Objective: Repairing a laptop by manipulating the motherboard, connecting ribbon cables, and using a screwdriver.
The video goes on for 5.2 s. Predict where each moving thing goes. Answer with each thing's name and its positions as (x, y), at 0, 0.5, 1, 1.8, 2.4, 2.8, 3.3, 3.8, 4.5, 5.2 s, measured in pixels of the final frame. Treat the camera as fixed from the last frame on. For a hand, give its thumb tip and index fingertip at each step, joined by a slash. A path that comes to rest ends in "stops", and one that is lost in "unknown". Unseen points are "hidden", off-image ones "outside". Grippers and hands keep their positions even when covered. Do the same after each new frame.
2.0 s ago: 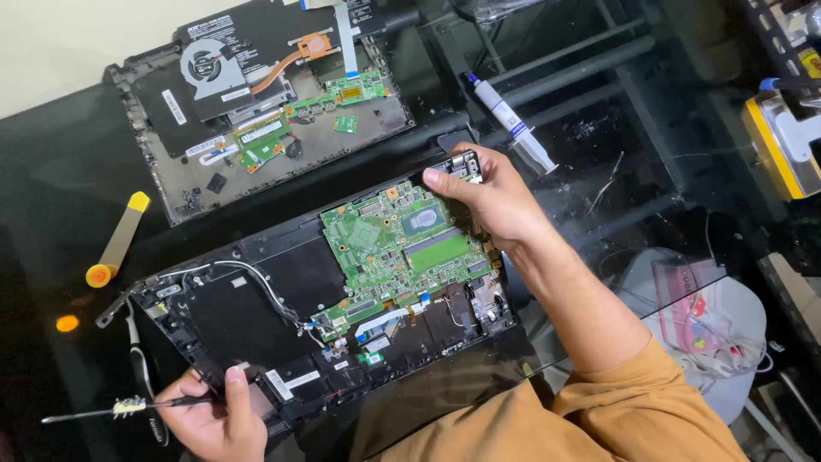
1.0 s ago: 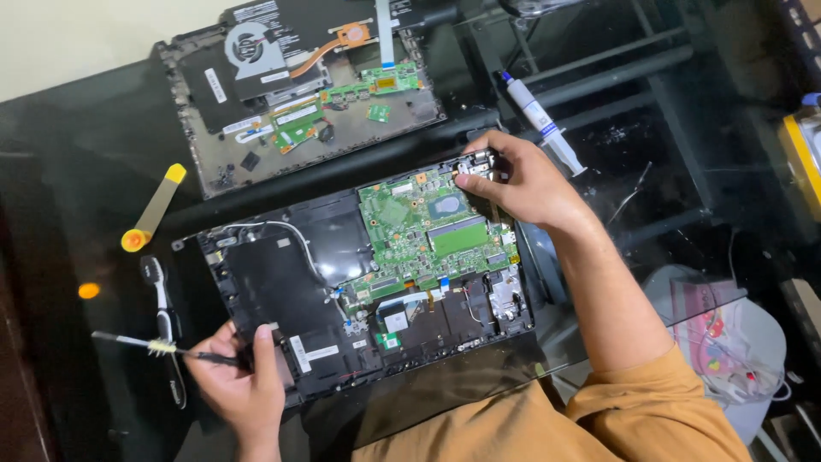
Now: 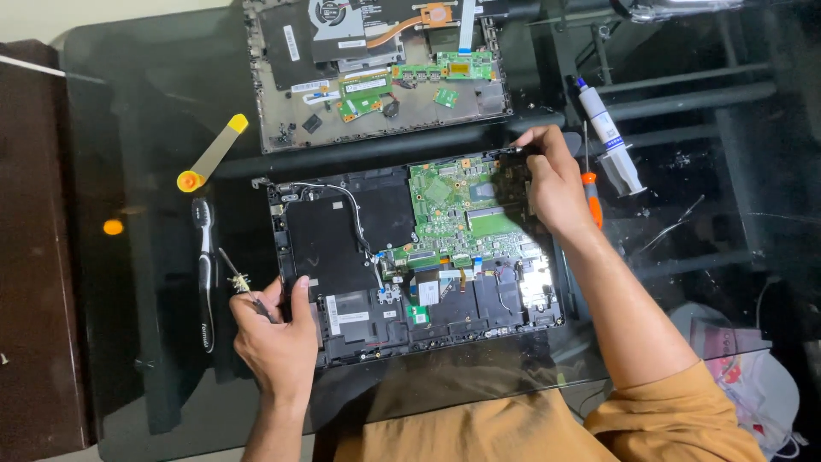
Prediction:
long thin screwdriver with black handle and screws stuck on its shaft: (240, 282) (256, 277) (246, 264) (265, 256) (258, 254) (261, 252) (240, 263) (390, 263) (436, 291) (425, 288)
left hand: (302, 282)/(271, 309) (300, 280)/(275, 297) (296, 291)/(272, 294) (299, 285)/(279, 287) (296, 288)/(276, 288) (296, 285)/(277, 287) (288, 291)/(268, 291) (362, 299)/(356, 293) (397, 320)/(391, 308) (378, 310)/(381, 308)
right hand: (539, 161)/(521, 144) (507, 153)/(508, 146) (291, 214)/(254, 170) (276, 262)/(264, 229) (280, 232)/(263, 195) (279, 239)/(260, 195) (493, 240)/(507, 202) (473, 304)/(492, 280) (444, 295)/(451, 277) (468, 292)/(471, 290)

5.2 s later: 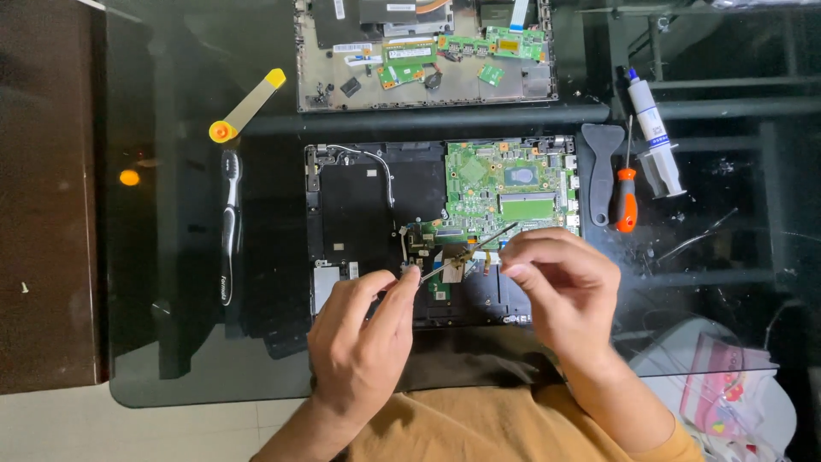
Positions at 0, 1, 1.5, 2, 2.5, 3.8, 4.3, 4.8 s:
open black laptop chassis with green motherboard: (444, 231) (444, 231) (444, 231) (444, 231) (444, 231) (443, 235) (474, 232) (480, 237)
long thin screwdriver with black handle and screws stuck on its shaft: (459, 258) (456, 289) (451, 290) (261, 190) (258, 164) (233, 181) (148, 231) (128, 254)
left hand: (408, 274)/(413, 272) (413, 323)/(403, 304) (410, 313)/(399, 304) (189, 191)/(194, 220) (192, 160)/(209, 156) (257, 216)/(281, 233) (194, 287)/(237, 302) (177, 317)/(231, 320)
right hand: (504, 266)/(506, 265) (531, 258)/(558, 232) (516, 285)/(555, 230) (584, 238)/(605, 251) (588, 253)/(616, 283) (578, 243)/(590, 220) (636, 237)/(650, 227) (648, 240)/(653, 229)

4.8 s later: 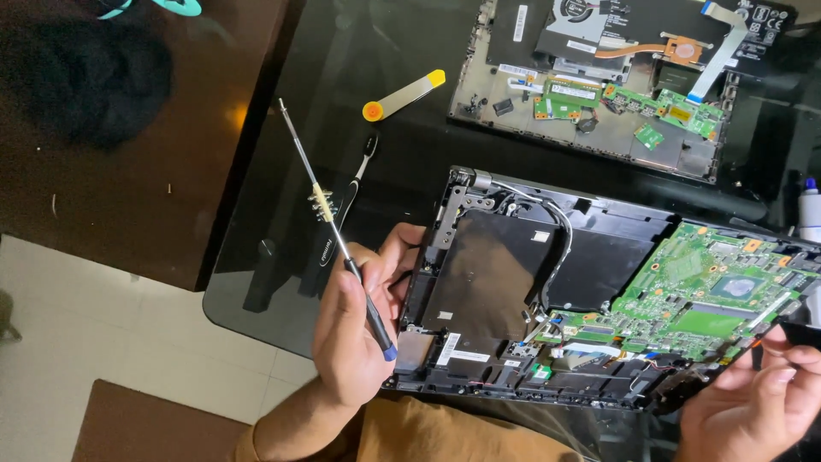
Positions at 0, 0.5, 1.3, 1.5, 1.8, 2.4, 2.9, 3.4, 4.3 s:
open black laptop chassis with green motherboard: (600, 295) (602, 298) (557, 276) (560, 277) (568, 285) (569, 282) (550, 266) (553, 276) (551, 282)
long thin screwdriver with black handle and screws stuck on its shaft: (322, 204) (316, 213) (342, 167) (339, 170) (346, 171) (346, 176) (350, 170) (380, 166) (401, 159)
left hand: (344, 275)/(376, 293) (339, 285)/(373, 301) (355, 216)/(382, 223) (354, 220)/(381, 228) (360, 219)/(381, 226) (369, 219)/(376, 226) (367, 209)/(385, 221) (389, 208)/(401, 227) (331, 160)/(342, 152)
right hand: (785, 367)/(790, 356) (783, 368)/(792, 358) (734, 372)/(761, 388) (734, 388)/(774, 408) (747, 413)/(789, 438) (746, 408)/(787, 432) (701, 338)/(722, 340) (696, 347)/(691, 340) (663, 332)/(701, 320)

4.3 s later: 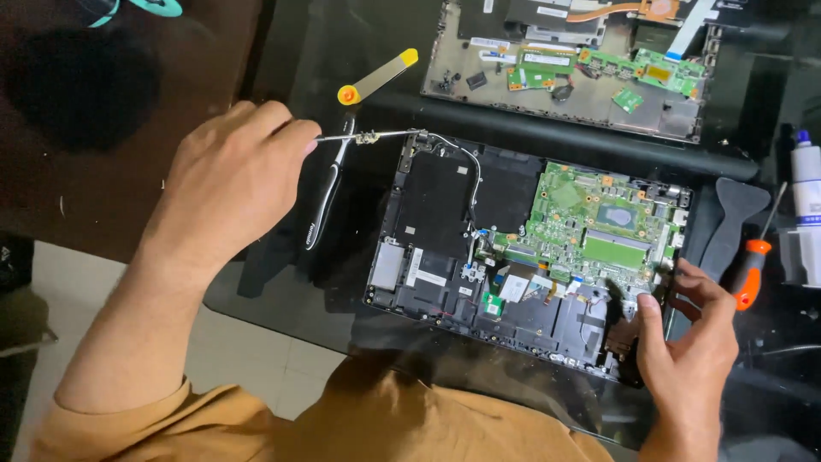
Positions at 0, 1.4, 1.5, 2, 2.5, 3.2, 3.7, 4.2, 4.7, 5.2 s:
long thin screwdriver with black handle and screws stuck on its shaft: (367, 136) (395, 129) (396, 129) (390, 130) (386, 133) (383, 132) (504, 266) (501, 285) (501, 292) (497, 299)
left hand: (297, 141)/(307, 133) (348, 104)/(361, 114) (349, 107)/(364, 109) (332, 99)/(346, 124) (322, 113)/(352, 120) (321, 127)/(346, 119) (415, 240)/(449, 251) (417, 257)/(448, 268) (433, 283)/(444, 293) (430, 286)/(430, 283)
right hand: (648, 299)/(686, 284) (644, 301)/(687, 284) (644, 301)/(686, 283) (643, 300)/(685, 283) (643, 298)/(684, 281) (642, 296)/(683, 281) (561, 314)/(577, 286) (554, 309)/(564, 299) (544, 307)/(547, 302) (546, 316)/(548, 313)

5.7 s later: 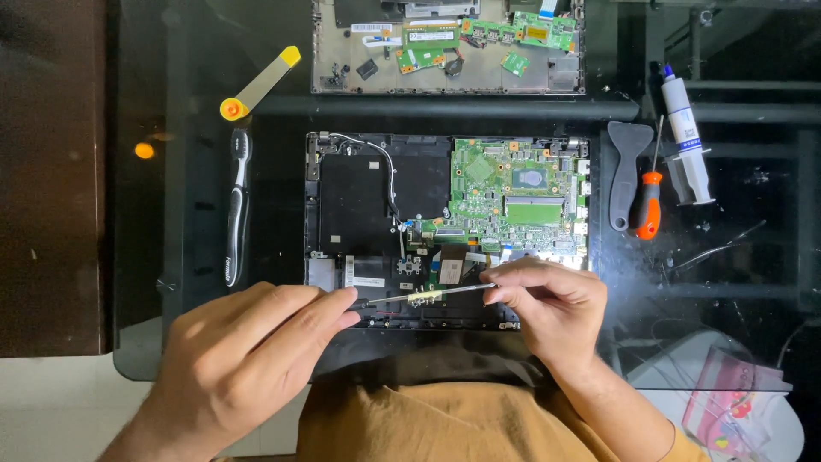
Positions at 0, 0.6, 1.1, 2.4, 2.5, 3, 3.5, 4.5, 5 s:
long thin screwdriver with black handle and screws stuck on its shaft: (423, 296) (418, 298) (315, 192) (277, 144) (287, 147) (403, 197) (450, 261) (448, 279) (455, 284)
left hand: (353, 310)/(344, 300) (352, 316)/(346, 305) (234, 187)/(238, 214) (199, 104)/(213, 135) (210, 107)/(226, 140) (340, 199)/(336, 197) (376, 265)/(378, 260) (374, 288)/(375, 277) (378, 296)/(376, 286)
right hand: (490, 292)/(494, 287) (474, 297)/(480, 290) (521, 286)/(553, 221) (565, 258)/(597, 208) (565, 258)/(596, 208) (575, 268)/(597, 242) (510, 271)/(522, 257) (531, 274)/(528, 267) (531, 276)/(531, 269)

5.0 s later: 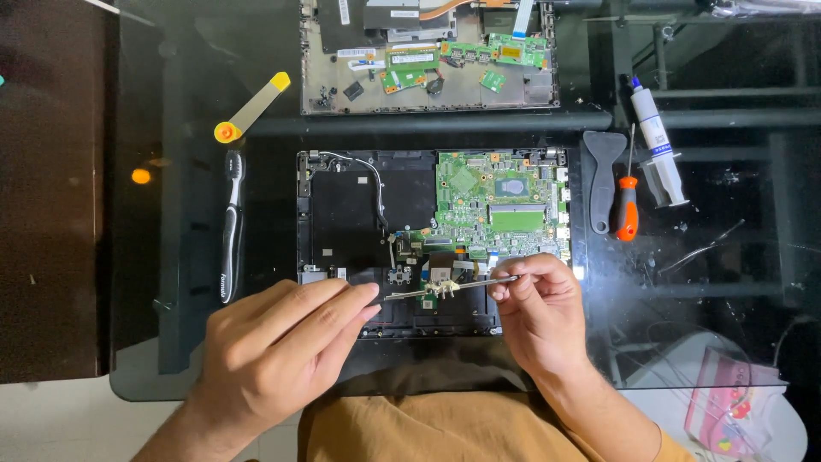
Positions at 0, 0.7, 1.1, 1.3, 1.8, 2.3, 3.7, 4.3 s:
long thin screwdriver with black handle and screws stuck on its shaft: (443, 289) (440, 294) (282, 192) (251, 176) (258, 171) (271, 169) (449, 284) (443, 292)
left hand: (370, 303)/(368, 293) (369, 302)/(369, 294) (224, 190)/(205, 199) (200, 163)/(181, 178) (222, 150)/(201, 160) (204, 148)/(211, 186) (385, 289)/(383, 276) (353, 287)/(373, 299)
right hand: (518, 280)/(518, 274) (502, 308)/(497, 267) (542, 266)/(565, 242) (548, 266)/(567, 239) (547, 265)/(566, 238) (549, 264)/(565, 235) (523, 277)/(519, 278) (497, 295)/(502, 282)

